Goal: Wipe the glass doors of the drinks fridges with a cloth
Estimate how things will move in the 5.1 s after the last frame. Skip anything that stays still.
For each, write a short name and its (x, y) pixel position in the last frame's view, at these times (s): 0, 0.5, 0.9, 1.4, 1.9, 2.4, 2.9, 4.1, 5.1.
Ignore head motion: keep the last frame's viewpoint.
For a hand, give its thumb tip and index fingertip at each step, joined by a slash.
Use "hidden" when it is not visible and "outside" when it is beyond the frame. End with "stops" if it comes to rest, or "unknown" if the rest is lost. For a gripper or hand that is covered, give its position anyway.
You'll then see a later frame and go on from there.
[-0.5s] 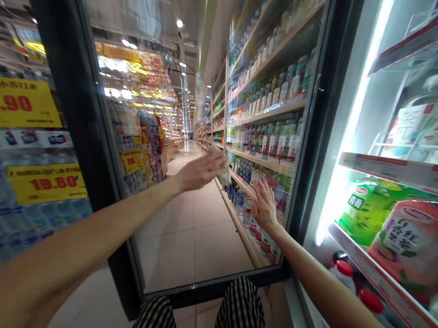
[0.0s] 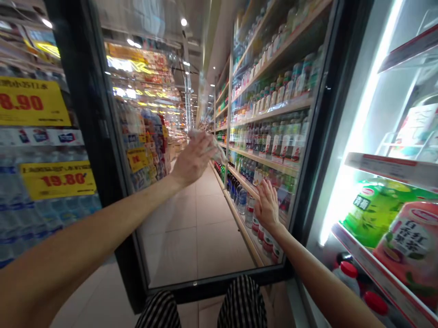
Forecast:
crumpled white cloth: (209, 146) (213, 198) (207, 174) (202, 168) (180, 190) (159, 146) (181, 174) (280, 136) (219, 135)
left hand: (210, 171)/(221, 164) (203, 190)/(216, 188) (202, 181)/(214, 177) (197, 181)/(208, 177) (171, 189)/(184, 185) (165, 173)/(174, 163) (176, 177)/(189, 170) (184, 170)/(177, 144) (184, 169)/(177, 143)

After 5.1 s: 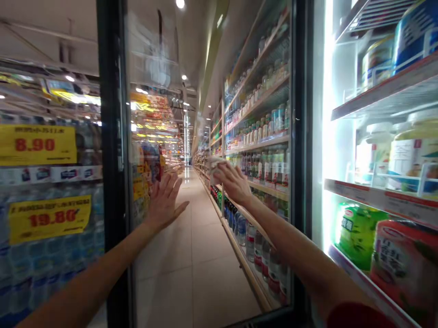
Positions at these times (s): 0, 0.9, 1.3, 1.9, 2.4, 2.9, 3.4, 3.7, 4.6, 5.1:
crumpled white cloth: (217, 169) (195, 160) (160, 171) (200, 191) (217, 232) (251, 196) (243, 218) (261, 205) (277, 241) (249, 242)
left hand: (187, 200)/(182, 178) (160, 200)/(154, 179) (135, 201)/(124, 179) (166, 224)/(164, 204) (200, 233)/(203, 215) (208, 237)/(209, 218) (214, 247)/(217, 229) (217, 249)/(219, 231) (227, 260)/(231, 241) (219, 256)/(222, 237)
right hand: (227, 177)/(219, 167) (198, 178)/(188, 167) (166, 184)/(155, 176) (205, 210)/(195, 202) (227, 230)/(218, 226) (244, 223)/(238, 212) (245, 234)/(237, 225) (254, 231)/(249, 218) (274, 248)/(274, 234) (251, 248)/(243, 237)

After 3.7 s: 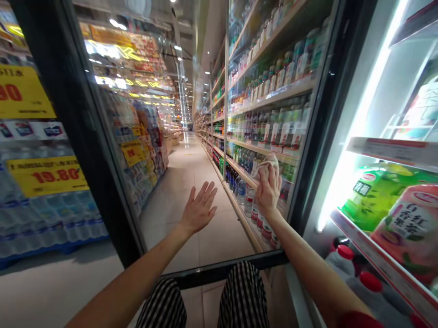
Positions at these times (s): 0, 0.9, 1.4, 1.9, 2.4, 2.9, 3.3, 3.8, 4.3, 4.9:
crumpled white cloth: (266, 168) (278, 204) (249, 203) (219, 170) (170, 197) (133, 186) (131, 177) (194, 130) (192, 155) (239, 106)
left hand: (216, 209)/(219, 192) (226, 217)/(231, 202) (218, 214)/(221, 198) (181, 212)/(180, 195) (153, 217)/(149, 198) (114, 212)/(97, 192) (113, 203)/(94, 183) (156, 179)/(146, 158) (177, 161)/(174, 142) (186, 131)/(184, 106)
right hand: (255, 194)/(251, 181) (273, 209)/(276, 196) (251, 208)/(243, 199) (216, 197)/(206, 188) (179, 207)/(165, 200) (142, 200)/(127, 194) (142, 192)/(130, 188) (196, 162)/(183, 153) (203, 161)/(189, 156) (245, 124)/(238, 108)

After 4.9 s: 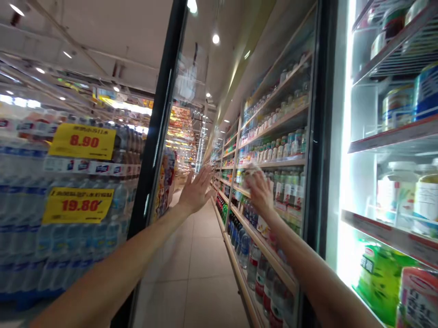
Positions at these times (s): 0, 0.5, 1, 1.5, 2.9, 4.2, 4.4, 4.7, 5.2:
crumpled white cloth: (251, 175) (301, 175) (261, 159) (234, 163) (200, 155) (236, 197) (230, 171) (224, 159) (243, 201)
left hand: (213, 189)/(215, 173) (220, 185)/(222, 169) (222, 183)/(225, 167) (232, 176)/(235, 162) (203, 169)/(208, 159) (231, 196)/(241, 193) (228, 188)/(238, 180) (229, 185)/(237, 176) (237, 200)/(247, 191)
right hand: (255, 188)/(250, 177) (284, 180)/(285, 168) (262, 175)/(258, 163) (235, 177)/(236, 160) (250, 195)/(256, 180) (257, 196)/(258, 181) (259, 195)/(262, 180) (261, 194)/(263, 180) (257, 201)/(257, 186)

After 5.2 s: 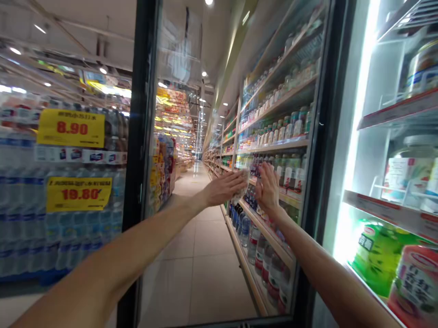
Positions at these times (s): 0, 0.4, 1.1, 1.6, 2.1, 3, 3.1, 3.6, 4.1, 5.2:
crumpled white cloth: (241, 184) (227, 165) (294, 164) (300, 174) (240, 184) (274, 197) (277, 198) (228, 217) (276, 209) (220, 244)
left hand: (235, 182)/(245, 173) (221, 182)/(218, 159) (215, 182)/(216, 163) (215, 181)/(216, 162) (214, 198)/(215, 181) (211, 207)/(215, 193) (211, 208)/(215, 193) (210, 215)/(215, 201) (210, 221)/(216, 206) (195, 243)/(207, 233)
right hand: (256, 183)/(255, 167) (230, 181)/(226, 171) (279, 172)/(280, 160) (282, 182)/(284, 170) (242, 198)/(242, 184) (260, 210)/(261, 198) (260, 209)/(265, 195) (239, 227)/(234, 215) (258, 224)/(260, 211) (225, 253)/(217, 243)

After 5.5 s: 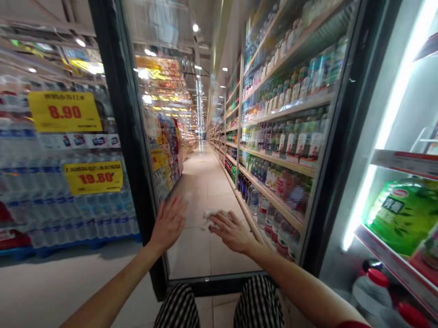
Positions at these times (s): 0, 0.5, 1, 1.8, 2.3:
crumpled white cloth: (214, 220) (183, 198) (215, 168) (271, 170) (308, 197)
left hand: (182, 216)/(188, 201) (163, 220)/(163, 204) (166, 214)/(164, 197) (226, 195)/(230, 183) (243, 194)/(248, 183)
right hand: (222, 222)/(211, 215) (189, 216)/(177, 209) (213, 199)/(204, 190) (266, 189)/(261, 178) (297, 199)/(303, 185)

